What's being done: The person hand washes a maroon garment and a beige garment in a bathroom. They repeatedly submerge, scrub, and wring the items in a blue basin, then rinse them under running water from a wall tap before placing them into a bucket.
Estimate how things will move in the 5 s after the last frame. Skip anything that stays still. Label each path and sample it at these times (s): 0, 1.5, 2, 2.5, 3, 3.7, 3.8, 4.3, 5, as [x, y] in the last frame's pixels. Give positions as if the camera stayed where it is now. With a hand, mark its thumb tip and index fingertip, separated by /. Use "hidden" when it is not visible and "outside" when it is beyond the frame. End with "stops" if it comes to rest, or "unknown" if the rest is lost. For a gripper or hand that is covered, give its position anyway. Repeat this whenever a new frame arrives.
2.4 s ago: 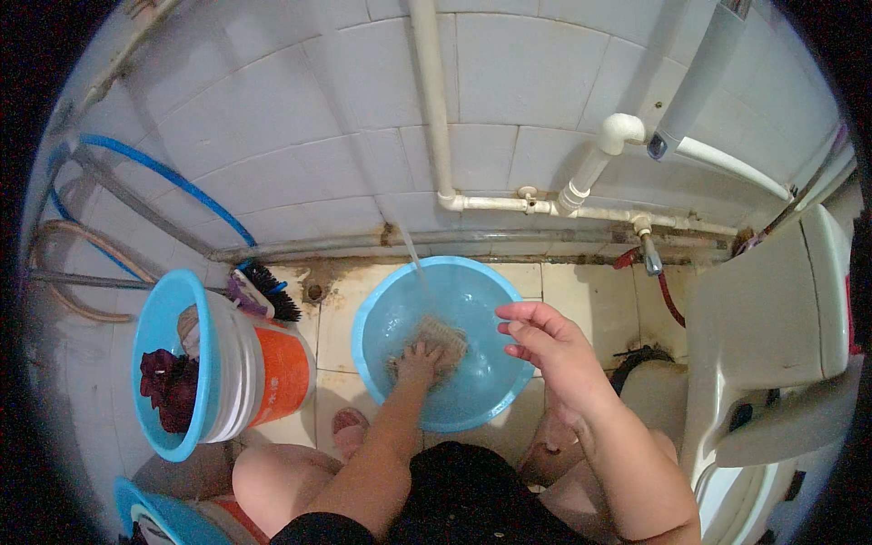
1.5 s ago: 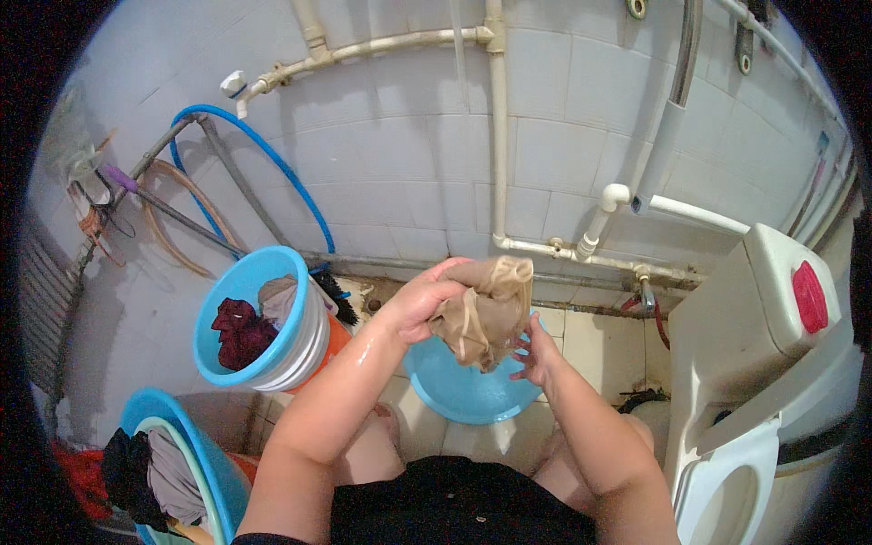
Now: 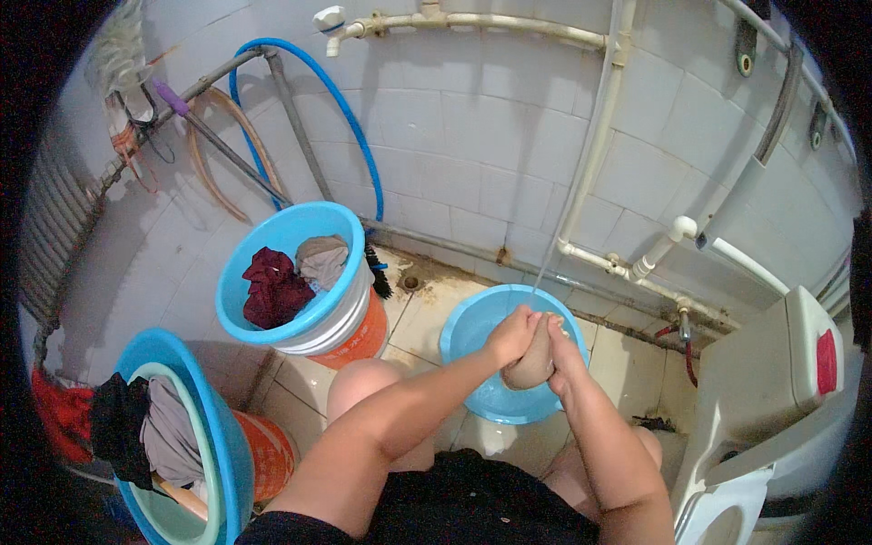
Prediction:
beige bra: [531, 357] [511, 373] [511, 373] [517, 381] [513, 388] [563, 325] [563, 319] [556, 294] [557, 308]
grey-brown underwear: [322, 260] [331, 196] [515, 282] [529, 355] stops
left hand: [538, 315]/[531, 316] [320, 180]/[319, 178] [499, 261]/[495, 256] [510, 398]/[519, 380] [494, 395]/[494, 387] [537, 291]/[548, 284] [534, 285]/[545, 277] [521, 257]/[545, 272] [541, 279]/[541, 275]
right hand: [555, 318]/[541, 320] [560, 321]/[556, 315] [583, 311]/[580, 303] [600, 317]/[594, 311] [590, 320]/[584, 315] [577, 303]/[556, 306] [581, 298]/[548, 299] [558, 291]/[560, 277] [552, 280]/[536, 278]

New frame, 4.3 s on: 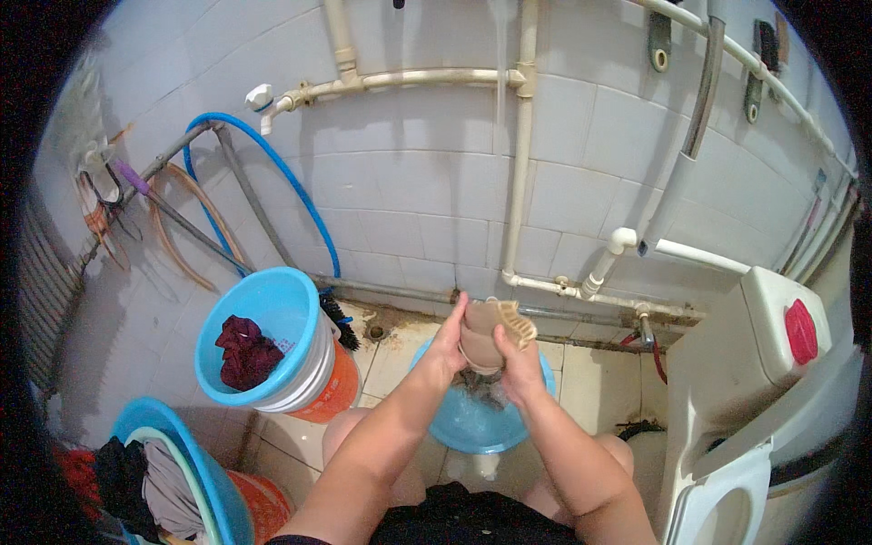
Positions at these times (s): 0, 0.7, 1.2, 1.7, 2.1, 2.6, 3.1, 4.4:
beige bra: [490, 332] [498, 343] [484, 315] [487, 321] [487, 335] [482, 322] [482, 318] [474, 342]
left hand: [465, 298]/[492, 307] [488, 315]/[487, 312] [467, 286]/[463, 277] [469, 292]/[483, 306] [490, 295]/[497, 304] [467, 286]/[464, 284] [463, 287]/[489, 298] [433, 295]/[444, 297]
right hand: [501, 326]/[504, 311] [499, 314]/[485, 315] [518, 301]/[491, 314] [504, 313]/[509, 301] [493, 321]/[495, 314] [509, 307]/[486, 319] [504, 326]/[516, 301] [582, 312]/[570, 313]

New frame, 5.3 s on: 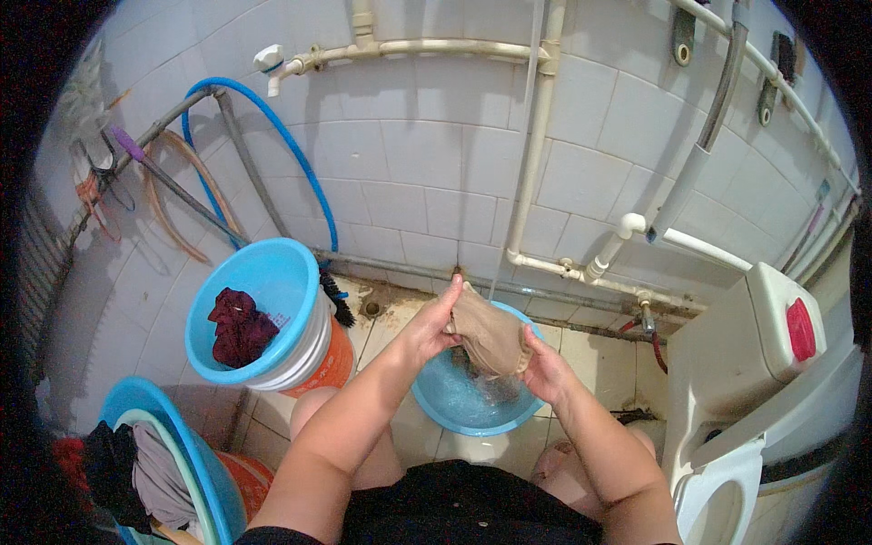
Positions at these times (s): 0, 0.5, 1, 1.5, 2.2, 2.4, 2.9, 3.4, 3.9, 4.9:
beige bra: [489, 335] [502, 336] [502, 322] [506, 329] [493, 318] [490, 316] [498, 321] [478, 325] [496, 334] [473, 302]
left hand: [455, 278]/[473, 298] [465, 326]/[451, 328] [455, 305]/[442, 311] [459, 316]/[456, 312] [447, 271]/[464, 260] [443, 273]/[459, 274] [460, 281]/[486, 282] [441, 267]/[452, 266] [495, 343]/[491, 280] [443, 254]/[460, 257]
right hand: [527, 327]/[505, 328] [552, 309]/[552, 313] [562, 297]/[546, 308] [554, 301]/[563, 311] [530, 314]/[532, 290] [539, 319]/[535, 288] [548, 306]/[535, 290] [516, 337]/[506, 308] [518, 321]/[506, 300] [515, 286]/[496, 283]

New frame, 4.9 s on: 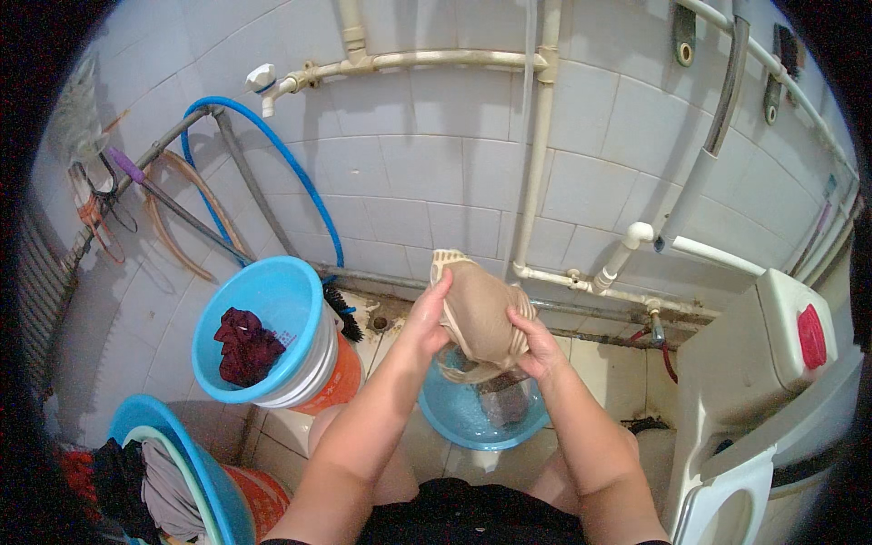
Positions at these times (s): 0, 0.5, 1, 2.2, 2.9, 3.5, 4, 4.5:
beige bra: [480, 319] [482, 310] [500, 344] [492, 398] [485, 414] [491, 392] [489, 407] [476, 401]
left hand: [447, 272]/[466, 274] [462, 277]/[487, 289] [489, 306]/[496, 312] [457, 383]/[460, 374] [465, 425]/[462, 413] [491, 383]/[488, 376] [471, 395]/[471, 393] [449, 364]/[445, 357]
right hand: [521, 303]/[502, 299] [469, 336]/[478, 322] [507, 308]/[513, 310] [524, 383]/[529, 366] [528, 385]/[530, 363] [525, 395]/[523, 363] [523, 409]/[521, 382] [513, 388]/[518, 359]

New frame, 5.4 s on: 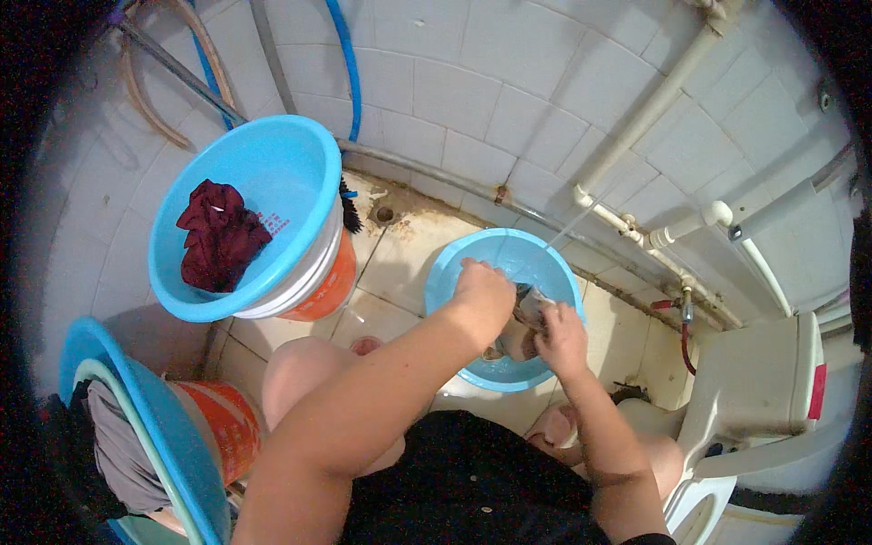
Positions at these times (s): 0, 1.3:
grey-brown underwear: [533, 305] [527, 349]
right hand: [539, 336]/[539, 308] [546, 341]/[539, 330]

